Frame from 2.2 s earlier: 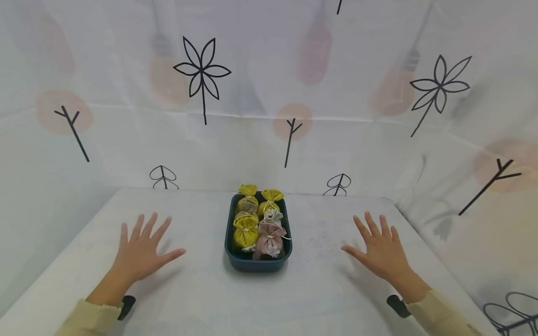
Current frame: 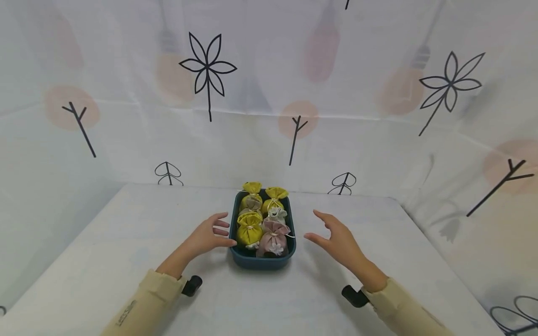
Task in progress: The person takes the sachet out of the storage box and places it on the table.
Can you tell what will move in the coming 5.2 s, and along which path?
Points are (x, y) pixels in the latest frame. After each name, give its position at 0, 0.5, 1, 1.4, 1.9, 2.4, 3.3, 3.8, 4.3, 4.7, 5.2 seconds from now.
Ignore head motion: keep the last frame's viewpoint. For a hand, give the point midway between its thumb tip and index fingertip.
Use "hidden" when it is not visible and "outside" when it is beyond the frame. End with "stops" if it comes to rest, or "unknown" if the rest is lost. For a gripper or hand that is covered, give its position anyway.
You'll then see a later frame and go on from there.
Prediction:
pink sachet: (274, 239) (274, 239) (274, 239) (274, 239) (273, 239) (273, 238) (277, 224) (285, 217) (300, 211) (306, 208) (312, 205)
right hand: (317, 224) (304, 220) (289, 220) (283, 226) (282, 227) (282, 226) (291, 207) (303, 199) (317, 193) (324, 191) (329, 188)

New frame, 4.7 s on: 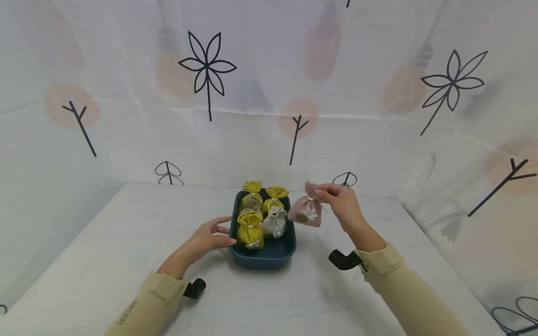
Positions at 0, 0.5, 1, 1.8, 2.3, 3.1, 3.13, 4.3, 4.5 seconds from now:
right hand: (324, 191) (330, 188) (328, 190) (327, 196) (329, 197) (336, 208) (335, 208) (308, 206) (302, 206)

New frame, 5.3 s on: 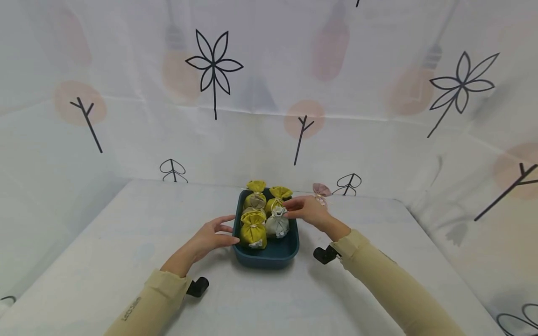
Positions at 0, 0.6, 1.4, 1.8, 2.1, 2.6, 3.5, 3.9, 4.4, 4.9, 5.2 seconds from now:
white sachet: (277, 224) (277, 224) (283, 214) (290, 214) (299, 217) (314, 219) (336, 224) (343, 224) (345, 220) stops
right hand: (291, 211) (290, 211) (301, 200) (308, 198) (318, 200) (334, 204) (358, 209) (364, 208) (366, 205) stops

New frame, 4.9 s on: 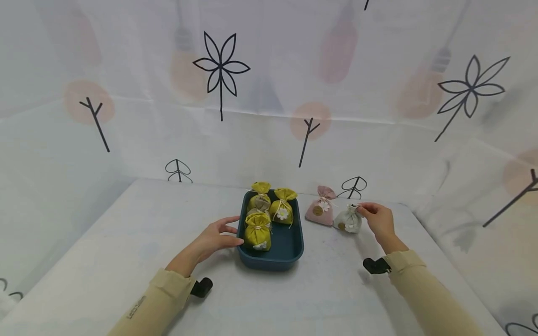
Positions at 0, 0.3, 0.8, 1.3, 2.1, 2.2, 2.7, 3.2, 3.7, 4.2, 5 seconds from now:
white sachet: (348, 220) (348, 220) (349, 223) (344, 235) stops
right hand: (368, 206) (370, 206) (374, 212) (366, 217) (345, 213) (342, 212) (330, 206) (320, 196) (311, 188) (303, 184) (293, 192)

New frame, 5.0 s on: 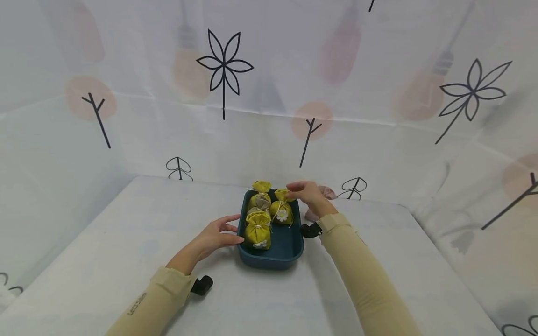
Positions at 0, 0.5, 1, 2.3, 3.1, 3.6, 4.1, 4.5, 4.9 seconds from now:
yellow sachet: (282, 209) (281, 211) (282, 211) (295, 208) (320, 220) (324, 226) stops
right hand: (294, 192) (292, 198) (295, 195) (313, 189) (340, 203) (343, 211) stops

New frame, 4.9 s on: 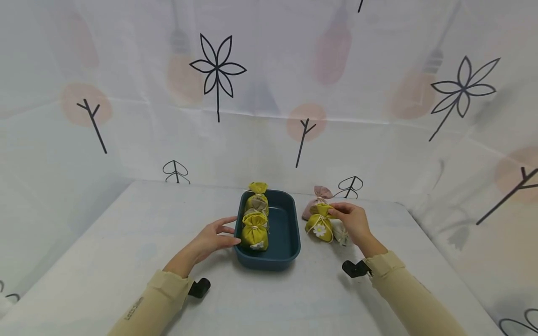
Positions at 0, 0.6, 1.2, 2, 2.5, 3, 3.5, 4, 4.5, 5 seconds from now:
right hand: (338, 208) (341, 205) (332, 208) (316, 206) (308, 200) (302, 194) (298, 187) (292, 182) (283, 181) (276, 184)

